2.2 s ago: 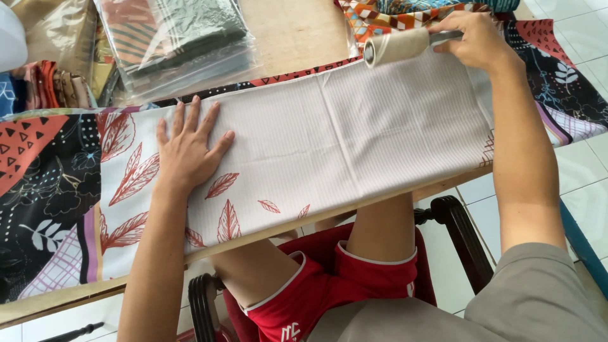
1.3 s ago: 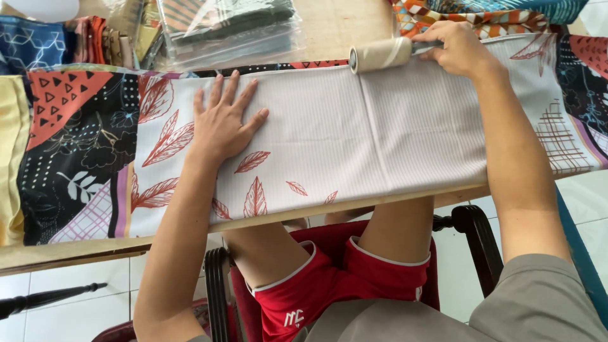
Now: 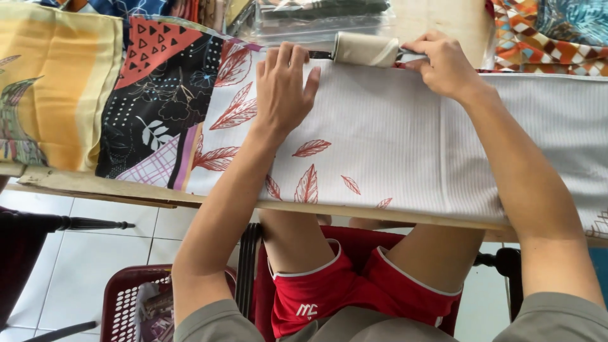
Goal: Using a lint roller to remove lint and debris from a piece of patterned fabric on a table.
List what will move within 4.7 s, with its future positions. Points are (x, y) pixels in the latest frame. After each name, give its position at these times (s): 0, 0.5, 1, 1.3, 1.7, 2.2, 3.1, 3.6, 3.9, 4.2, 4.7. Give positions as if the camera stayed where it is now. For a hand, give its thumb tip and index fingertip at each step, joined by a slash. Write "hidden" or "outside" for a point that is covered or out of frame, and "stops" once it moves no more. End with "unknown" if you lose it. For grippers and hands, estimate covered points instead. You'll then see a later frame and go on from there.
lint roller with beige roll: (377, 51) (330, 44) (280, 41) (247, 37) (215, 19) (174, 4) outside (390, 38) (245, 28) (131, 59) (121, 34)
left hand: (317, 69)/(306, 64) (335, 107)/(322, 114) (338, 115)/(323, 119) (339, 117)/(321, 120) (340, 119)/(323, 121) (339, 117)/(322, 120) (321, 78)/(310, 90) (380, 129)/(360, 104) (239, 94)/(229, 93) (127, 88)/(118, 105) (121, 70)/(112, 80)
right hand: (412, 63)/(403, 43) (363, 54)/(357, 36) (317, 48)/(310, 32) (285, 43)/(275, 26) (257, 30)/(246, 9) (212, 9)/outside outside (365, 102)/(368, 88) (348, 105)/(341, 82) (376, 93)/(372, 64) (378, 90)/(372, 64)

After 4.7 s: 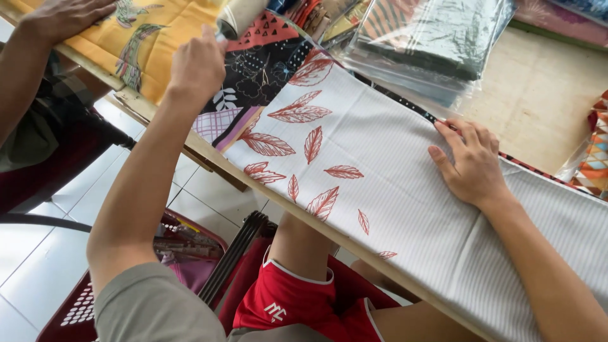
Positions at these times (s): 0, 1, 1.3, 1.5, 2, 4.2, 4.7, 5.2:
lint roller with beige roll: (237, 17) (165, 84) (172, 113) (173, 122) (137, 139) (202, 152) (226, 154) (246, 185)
left hand: (224, 44)/(214, 49) (161, 109)/(152, 116) (158, 140)/(153, 151) (156, 152)/(152, 162) (135, 163)/(136, 173) unknown
right hand: (433, 151)/(439, 125) (433, 150)/(439, 127) (431, 151)/(438, 127) (433, 151)/(438, 126) (434, 149)/(445, 123) (228, 167)/(228, 151) (249, 178)/(249, 162) (274, 199)/(277, 182)

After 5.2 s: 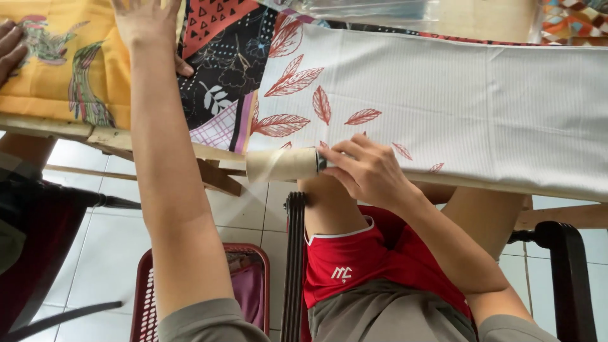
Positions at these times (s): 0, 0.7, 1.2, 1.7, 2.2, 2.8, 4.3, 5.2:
lint roller with beige roll: (294, 163) (343, 174) (377, 172) (433, 180) (458, 165) (494, 195) outside outside
right hand: (326, 164)/(323, 146) (394, 174)/(394, 159) (455, 172)/(457, 155) (526, 177)/(528, 164) (545, 167)/(557, 153) (581, 194)/(594, 176) outside outside

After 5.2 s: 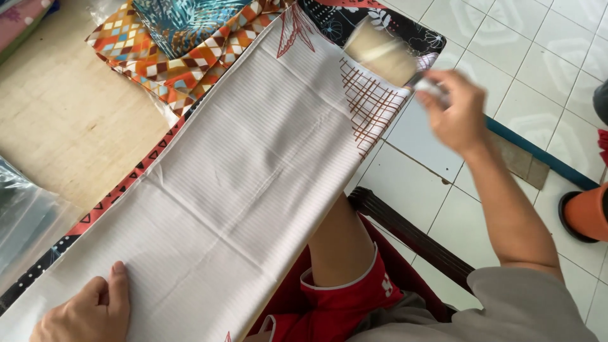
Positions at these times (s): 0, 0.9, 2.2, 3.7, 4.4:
lint roller with beige roll: (393, 63) (353, 39) hidden (203, 8) (203, 8)
patterned fabric with leaf print: (199, 228) (199, 228) (199, 228) (222, 211) (230, 219)
left hand: (110, 263)/(100, 315) (115, 270)/(110, 302) (112, 277)/(107, 312) (43, 299)/(48, 322) (301, 78)/(287, 75)
right hand: (418, 92)/(422, 77) (379, 61)/(381, 46) (222, 49)/(207, 31) (398, 17)/(419, 16) (434, 54)/(431, 50)

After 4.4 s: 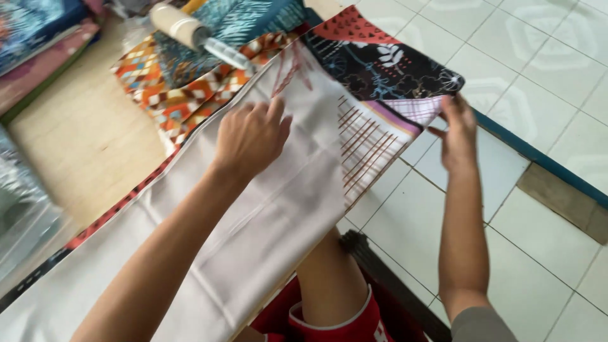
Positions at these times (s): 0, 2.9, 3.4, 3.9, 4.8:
patterned fabric with leaf print: (209, 247) outside outside outside (130, 288)
left hand: (289, 117)/(274, 114) outside (131, 258)/(148, 233) (138, 169)/(141, 170) (157, 241)/(123, 210)
right hand: (444, 96)/(445, 89) outside (185, 303)/(224, 285) (202, 271)/(228, 265) unknown

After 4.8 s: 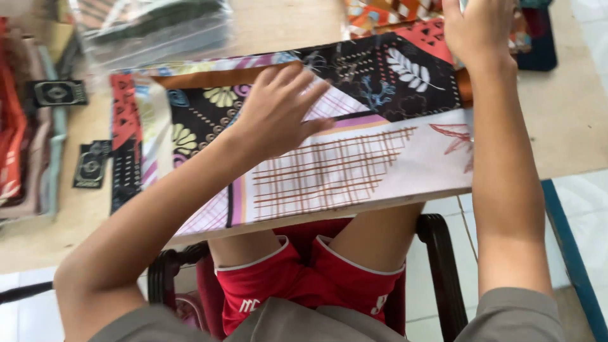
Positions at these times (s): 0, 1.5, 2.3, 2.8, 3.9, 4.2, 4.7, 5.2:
lint roller with beige roll: hidden (150, 195) (104, 219) (365, 190) (474, 144) (453, 93) (442, 65) (435, 60)
left hand: (334, 123)/(328, 79) (190, 117)/(151, 116) (155, 129)/(126, 100) (228, 185)/(212, 133) (215, 208)/(195, 150) stops

